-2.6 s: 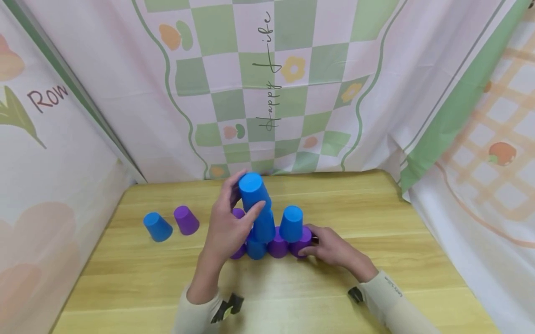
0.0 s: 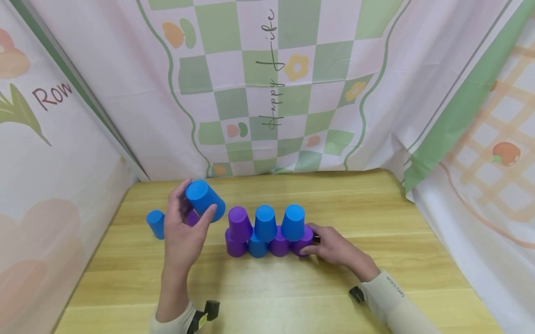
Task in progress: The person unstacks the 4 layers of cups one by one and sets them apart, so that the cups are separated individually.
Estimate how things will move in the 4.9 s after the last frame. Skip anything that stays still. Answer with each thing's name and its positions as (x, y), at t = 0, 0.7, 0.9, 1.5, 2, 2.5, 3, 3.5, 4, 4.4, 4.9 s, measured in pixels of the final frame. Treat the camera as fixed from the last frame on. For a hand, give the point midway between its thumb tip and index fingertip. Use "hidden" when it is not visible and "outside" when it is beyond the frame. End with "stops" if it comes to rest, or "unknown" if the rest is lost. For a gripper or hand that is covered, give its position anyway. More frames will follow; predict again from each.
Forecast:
blue plastic cup: (206, 200) (205, 205) (206, 207) (194, 223) (182, 236) (177, 240) stops
left hand: (214, 194) (218, 199) (218, 201) (206, 217) (195, 229) (188, 235) stops

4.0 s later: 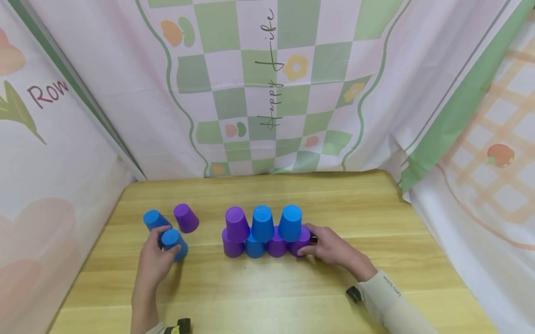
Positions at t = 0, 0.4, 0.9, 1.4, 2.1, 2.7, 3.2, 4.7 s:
left hand: (184, 238) (184, 238) (183, 236) (183, 231) (183, 223) (205, 214) (231, 213) (250, 215)

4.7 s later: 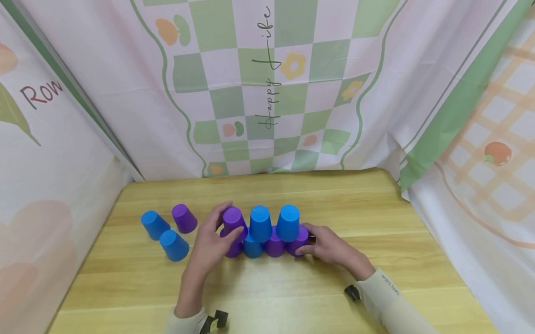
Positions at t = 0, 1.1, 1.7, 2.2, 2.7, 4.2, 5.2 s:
purple plastic cup: (234, 224) (234, 223) (233, 224) (231, 222) (220, 221) (193, 225) (194, 229)
left hand: (248, 215) (249, 216) (248, 216) (244, 214) (232, 214) (205, 217) (207, 221)

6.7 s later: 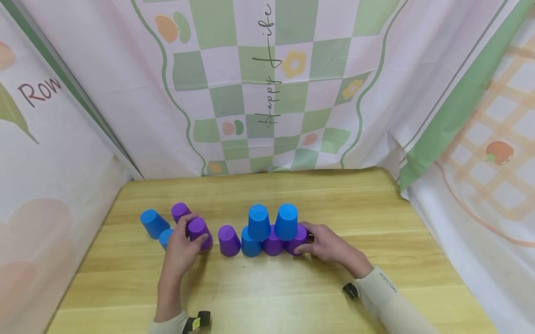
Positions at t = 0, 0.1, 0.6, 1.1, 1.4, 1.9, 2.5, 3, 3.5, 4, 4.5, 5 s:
left hand: (211, 226) (211, 226) (212, 228) (213, 228) (212, 229) (213, 230) (214, 230) (213, 231) (213, 230) (212, 225) (212, 217) (229, 211)

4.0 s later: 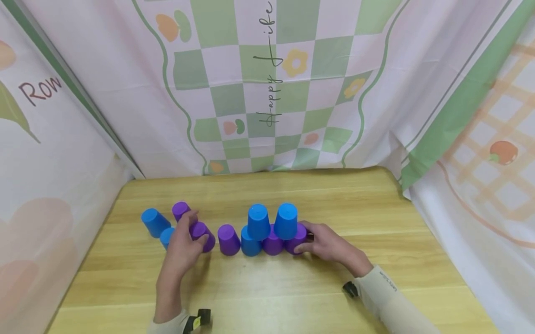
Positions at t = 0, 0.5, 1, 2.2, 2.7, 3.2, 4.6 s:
left hand: (212, 224) (213, 217) (230, 211) (270, 212) stops

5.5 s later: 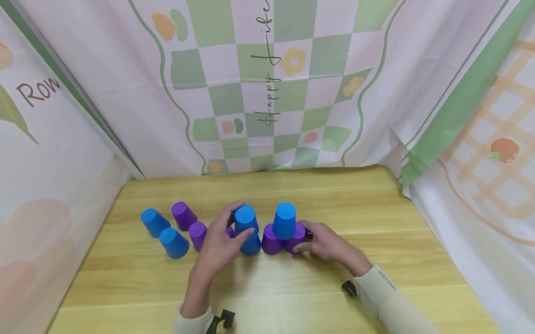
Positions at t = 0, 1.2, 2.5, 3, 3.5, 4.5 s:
blue plastic cup: (247, 223) (217, 224) (184, 231) (172, 233) (158, 236) (148, 245)
left hand: (260, 215) (228, 217) (195, 222) (183, 224) (168, 227) (158, 239)

